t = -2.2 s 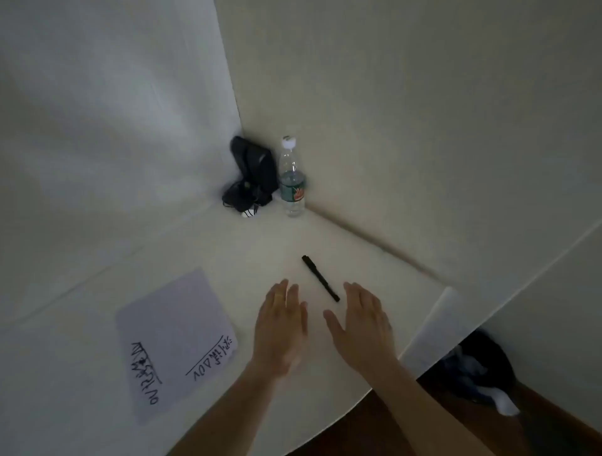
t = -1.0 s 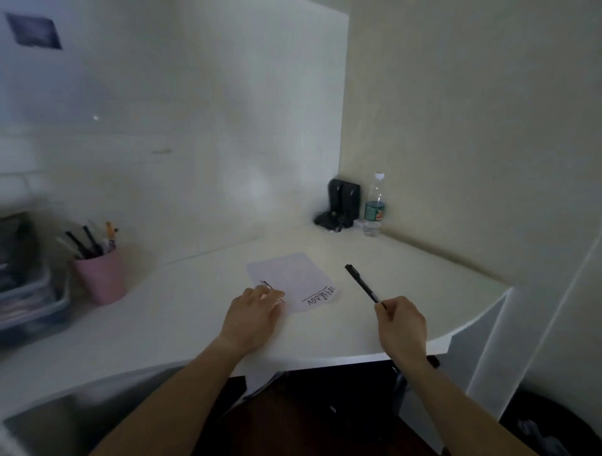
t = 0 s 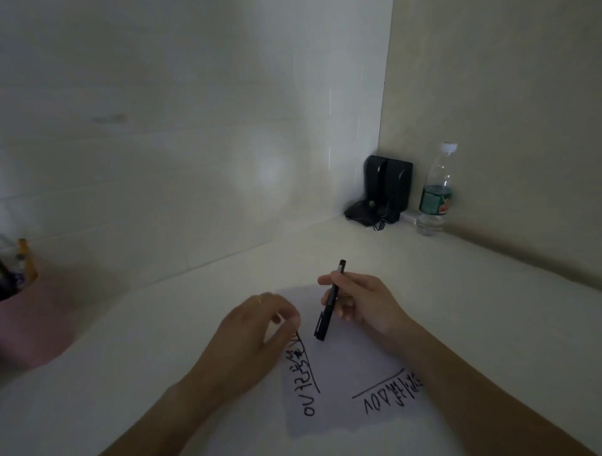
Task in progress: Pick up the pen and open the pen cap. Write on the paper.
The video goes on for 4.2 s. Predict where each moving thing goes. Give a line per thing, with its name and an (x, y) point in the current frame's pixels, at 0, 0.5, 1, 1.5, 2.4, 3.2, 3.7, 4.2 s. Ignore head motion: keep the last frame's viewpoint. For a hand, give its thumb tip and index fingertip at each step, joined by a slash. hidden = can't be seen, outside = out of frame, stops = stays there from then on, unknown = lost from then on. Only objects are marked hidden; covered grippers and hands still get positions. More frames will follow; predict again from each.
black marker pen: (331, 299) (321, 281) (328, 279) (377, 257) (345, 293) (354, 290) (350, 289) (361, 284)
black pen cap: (323, 326) (289, 289) (298, 291) (273, 286) (281, 292) stops
left hand: (297, 318)/(298, 320) (290, 295)/(288, 282) (296, 285)/(301, 293) (292, 303)/(283, 295) (290, 323)/(284, 296) stops
right hand: (333, 273)/(320, 281) (328, 288)/(316, 274) (327, 280)/(314, 281) (365, 256)/(358, 256) (330, 299)/(326, 302) (337, 297)/(336, 303) (335, 292)/(332, 297) (346, 288)/(342, 291)

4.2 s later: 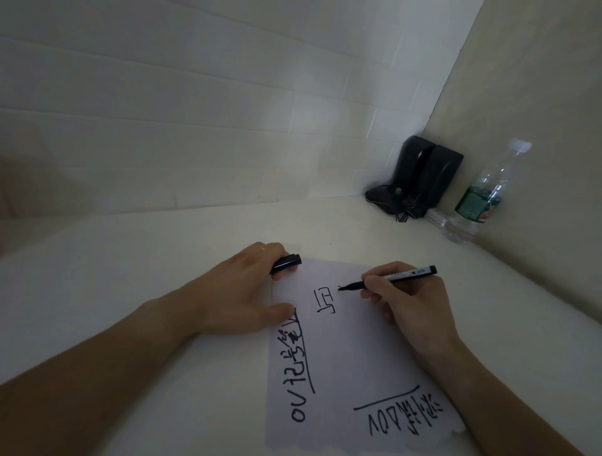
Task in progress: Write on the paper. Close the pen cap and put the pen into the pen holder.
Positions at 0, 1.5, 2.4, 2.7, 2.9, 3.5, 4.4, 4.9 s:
black marker pen: (388, 278) (397, 285) (424, 256) (445, 243) (416, 255) (397, 258) (384, 262) (358, 278)
black pen cap: (285, 263) (285, 262) (285, 263) (284, 264) (285, 265) (301, 252) (304, 260) (309, 275)
left hand: (295, 304)/(293, 269) (295, 306)/(295, 269) (295, 306)/(294, 268) (295, 307)/(299, 265) (295, 308)/(298, 267) (293, 247)/(309, 262) (305, 267)/(309, 262) (314, 281)/(318, 272)
right hand: (369, 278)/(364, 280) (372, 289)/(371, 296) (407, 256)/(408, 253) (443, 242)/(428, 234) (397, 258)/(397, 256) (393, 261)/(381, 251) (381, 272)/(374, 251) (356, 292)/(352, 270)

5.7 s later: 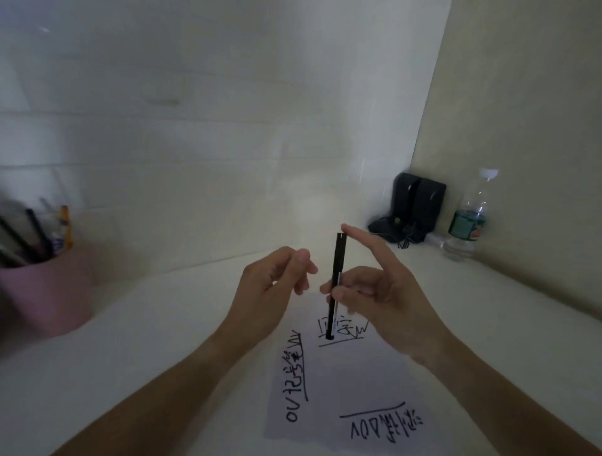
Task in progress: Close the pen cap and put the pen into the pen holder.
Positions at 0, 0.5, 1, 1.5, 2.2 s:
black marker pen: (336, 285) (78, 336) outside hidden hidden
black pen cap: (340, 250) (93, 289) outside hidden hidden
left hand: (304, 250)/(313, 274) (47, 373)/(51, 378) outside (4, 400)/(8, 412) (319, 391)/(302, 358)
right hand: (332, 290)/(344, 228) (80, 324)/(93, 268) outside (52, 297)/(72, 284) (403, 408)/(405, 365)

